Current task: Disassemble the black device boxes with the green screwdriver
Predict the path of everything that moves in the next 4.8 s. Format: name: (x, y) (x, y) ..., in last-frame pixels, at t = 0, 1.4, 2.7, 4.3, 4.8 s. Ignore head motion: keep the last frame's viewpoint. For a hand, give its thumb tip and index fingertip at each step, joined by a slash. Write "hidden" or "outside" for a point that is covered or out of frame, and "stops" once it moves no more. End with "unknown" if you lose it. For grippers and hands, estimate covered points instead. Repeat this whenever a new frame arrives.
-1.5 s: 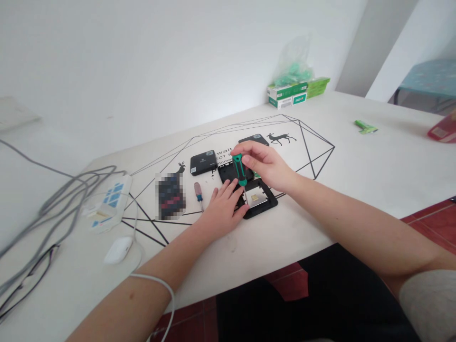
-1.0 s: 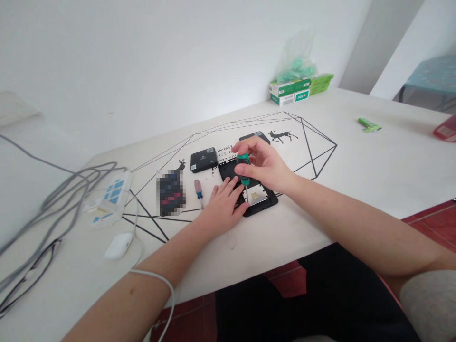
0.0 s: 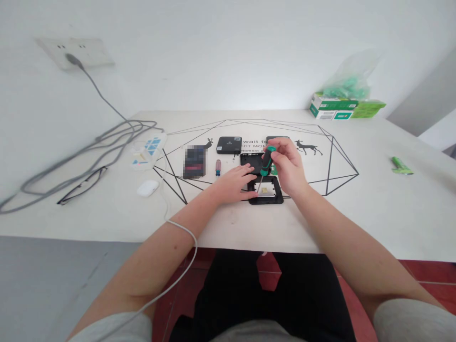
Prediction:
green and black screwdriver: (266, 165) (265, 165) (277, 164) (284, 154) (282, 166)
left hand: (256, 195)/(257, 179) (263, 193)/(255, 180) (229, 157)/(228, 161) (262, 204)/(266, 184) (265, 199)/(265, 186)
right hand: (270, 152)/(270, 145) (272, 148)/(267, 144) (283, 140)/(287, 139) (274, 144)/(273, 144) (291, 144)/(281, 147)

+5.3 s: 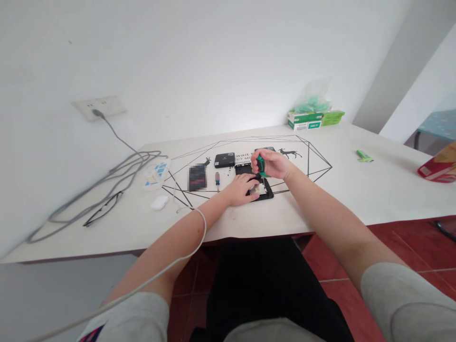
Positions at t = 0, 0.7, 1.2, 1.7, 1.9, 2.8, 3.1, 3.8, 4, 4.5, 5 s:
green and black screwdriver: (261, 168) (260, 164) (261, 161) (259, 160) (258, 160) (258, 159) (258, 159) (258, 156) (255, 154) (264, 154) (286, 153)
left hand: (258, 196)/(259, 187) (254, 197)/(250, 192) (252, 196)/(246, 190) (250, 186)/(247, 185) (250, 184)/(247, 185) (250, 177)/(247, 181) (254, 184)/(255, 183) (259, 188)/(260, 189) (260, 187)/(261, 188) (256, 180)/(255, 183) (227, 171)/(227, 174)
right hand: (260, 154)/(256, 158) (262, 152)/(255, 154) (262, 148)/(256, 150) (259, 150)/(253, 148) (256, 150)/(254, 151) (258, 150)/(255, 147) (252, 156)/(254, 150) (256, 154)/(251, 150) (248, 158)/(249, 150) (267, 144)/(269, 138) (282, 151)/(282, 148)

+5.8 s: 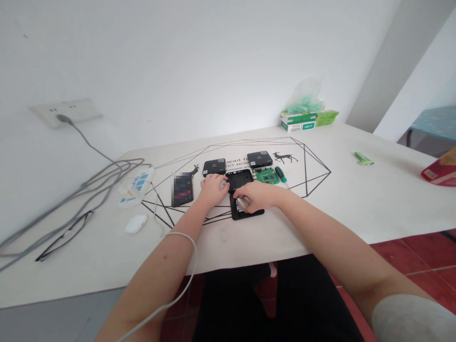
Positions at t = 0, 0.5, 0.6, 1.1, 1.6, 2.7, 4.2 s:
silver metal plate: (244, 202) (263, 194) (264, 197) (269, 198) stops
green circuit board: (266, 176) (266, 176) (266, 176) (262, 177) (260, 176) (237, 175) (241, 177)
left hand: (227, 184)/(228, 181) (227, 185)/(230, 182) (227, 185)/(230, 182) (228, 186)/(231, 183) (228, 185)/(231, 183) (230, 179)/(225, 168) (234, 184)/(231, 179)
right hand: (249, 212)/(236, 204) (269, 201)/(262, 196) (271, 202)/(264, 198) (268, 189)/(263, 185) (267, 181)/(265, 181) (243, 180)/(242, 168) (244, 184)/(246, 181)

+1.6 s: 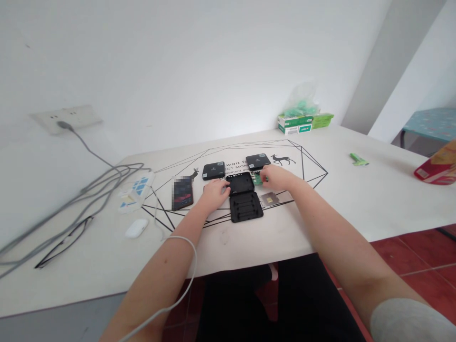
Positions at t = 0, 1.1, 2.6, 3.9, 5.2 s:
green circuit board: (259, 179) (236, 177) (240, 180) stops
left hand: (228, 188)/(230, 186) (230, 181)/(225, 171) (234, 187)/(231, 181) (233, 188)/(231, 180) (232, 190)/(232, 189)
right hand: (266, 183)/(264, 184) (243, 183)/(242, 171) (243, 187)/(245, 183) (245, 187)/(247, 182) (248, 189)/(248, 188)

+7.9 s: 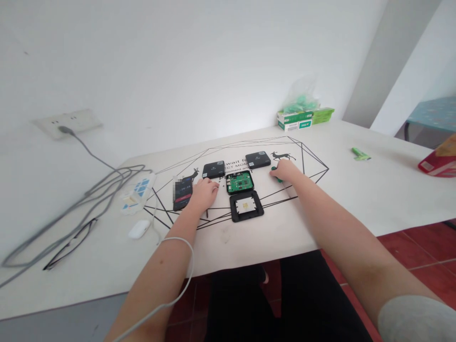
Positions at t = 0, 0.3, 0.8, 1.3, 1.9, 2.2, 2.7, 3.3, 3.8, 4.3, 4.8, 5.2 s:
green and black screwdriver: (276, 174) (253, 169) (245, 168) (244, 168) (245, 166) (244, 167) (243, 169) (234, 173) (229, 178) (229, 179) (232, 179) (235, 177)
left hand: (216, 188)/(219, 187) (218, 187)/(219, 190) (228, 191)/(225, 193) (229, 191)/(225, 194) (228, 191)/(226, 192) (229, 192)/(225, 194) (229, 193)/(227, 194) (238, 198)/(234, 201) (234, 202)/(236, 203) (233, 202)/(235, 203) (232, 200)/(235, 202) (214, 187)/(218, 187)
right hand: (270, 172)/(275, 171) (254, 158)/(258, 163) (246, 160)/(253, 161) (245, 160)/(251, 161) (246, 160)/(251, 160) (245, 163)/(249, 161) (244, 164)/(249, 162) (237, 174)/(231, 160) (231, 181)/(225, 166) (235, 178)/(226, 167) (234, 178)/(232, 167) (234, 179)/(237, 167)

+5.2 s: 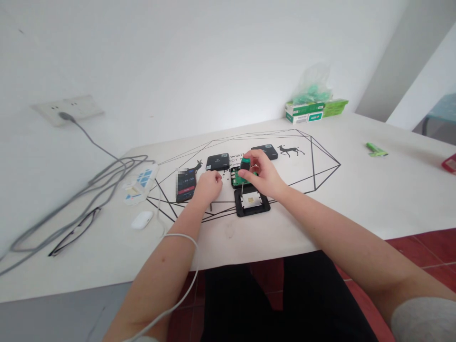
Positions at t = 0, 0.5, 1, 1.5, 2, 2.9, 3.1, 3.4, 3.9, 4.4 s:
left hand: (218, 180)/(221, 180) (223, 182)/(228, 176) (223, 181)/(229, 181) (223, 181)/(226, 181) (223, 180)/(224, 181) (229, 181)/(226, 185) (231, 186)/(232, 186) (232, 188)/(235, 189) (233, 187)/(235, 188) (235, 187)/(232, 192)

